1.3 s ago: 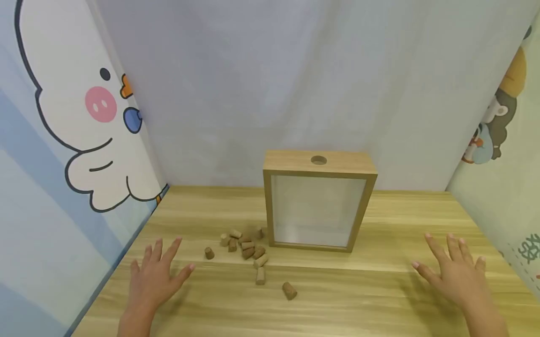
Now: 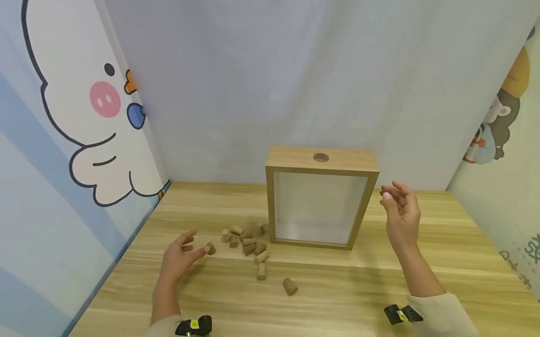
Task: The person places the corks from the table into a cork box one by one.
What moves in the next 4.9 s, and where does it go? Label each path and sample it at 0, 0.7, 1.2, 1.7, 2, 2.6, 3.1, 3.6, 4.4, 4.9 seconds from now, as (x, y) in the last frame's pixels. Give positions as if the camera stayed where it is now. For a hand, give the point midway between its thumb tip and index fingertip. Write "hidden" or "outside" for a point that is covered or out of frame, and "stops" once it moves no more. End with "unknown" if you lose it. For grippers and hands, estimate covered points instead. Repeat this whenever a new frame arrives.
brown cork: (210, 248) (210, 247) (210, 247) (208, 247) (220, 241) (234, 212) (257, 181) (289, 150) (321, 150) (291, 222)
left hand: (203, 234) (211, 240) (216, 244) (215, 242) (223, 238) (235, 209) (256, 181) (285, 150) (315, 146) (308, 169)
right hand: (378, 186) (368, 154) (358, 157) stops

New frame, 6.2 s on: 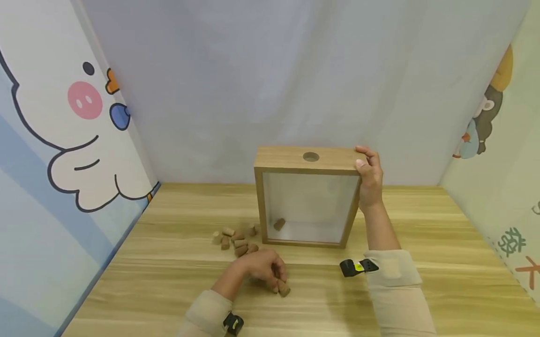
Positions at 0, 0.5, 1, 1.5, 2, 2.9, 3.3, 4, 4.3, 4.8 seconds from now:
brown cork: (283, 287) (283, 269) (284, 227) (285, 188) (294, 148) (316, 152) (331, 229) stops
left hand: (276, 278) (274, 264) (277, 223) (280, 185) (292, 151) (305, 146) (299, 161) (280, 226) (276, 246) (258, 259)

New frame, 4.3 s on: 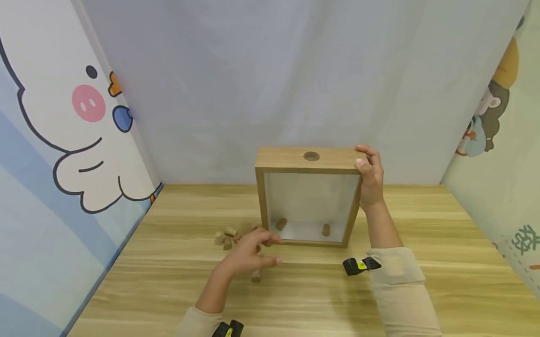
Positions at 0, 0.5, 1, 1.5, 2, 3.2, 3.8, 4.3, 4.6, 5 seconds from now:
light tan cork: (256, 275) (256, 275) (256, 275) (255, 269) (263, 253) (277, 178) (291, 140) (307, 142) (296, 227) (296, 227)
left hand: (277, 247) (260, 259) (256, 265) (256, 264) (261, 249) (277, 177) (289, 142) (304, 145) (305, 146) (299, 163)

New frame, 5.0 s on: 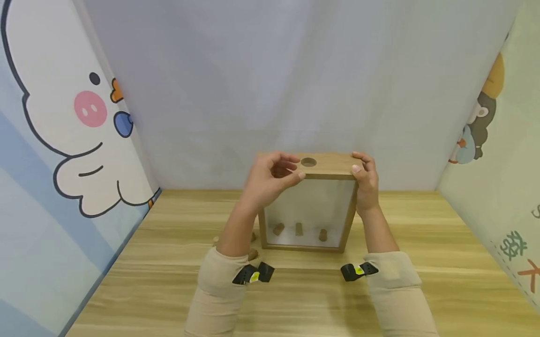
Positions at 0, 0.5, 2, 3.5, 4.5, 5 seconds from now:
light tan cork: (258, 262) (258, 262) (258, 262) (261, 247) (273, 215) (281, 187)
left hand: (296, 169) (280, 210) (253, 258) (259, 245) (271, 216) (281, 187)

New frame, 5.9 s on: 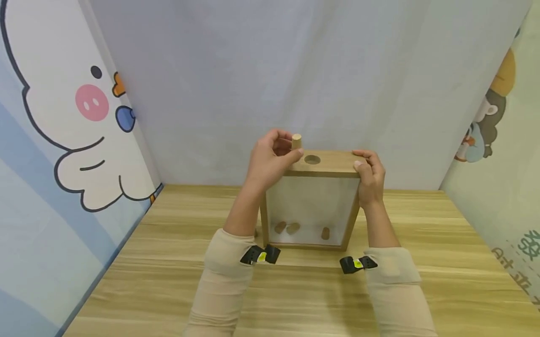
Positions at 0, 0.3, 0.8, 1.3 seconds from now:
light tan cork: (296, 142) (304, 137) (306, 142) (308, 148)
left hand: (294, 148) (300, 143) (304, 146) (306, 151)

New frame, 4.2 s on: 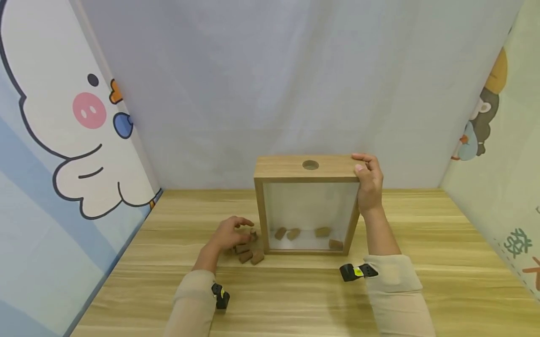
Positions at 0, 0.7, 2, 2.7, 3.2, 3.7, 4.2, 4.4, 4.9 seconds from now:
tan cork: (253, 236) (248, 234) (242, 219) (248, 195) (258, 171) (279, 146) (305, 149) (310, 150) (337, 213)
left hand: (250, 228) (245, 229) (242, 217) (250, 194) (259, 172) (279, 150) (303, 150) (307, 150) (299, 154)

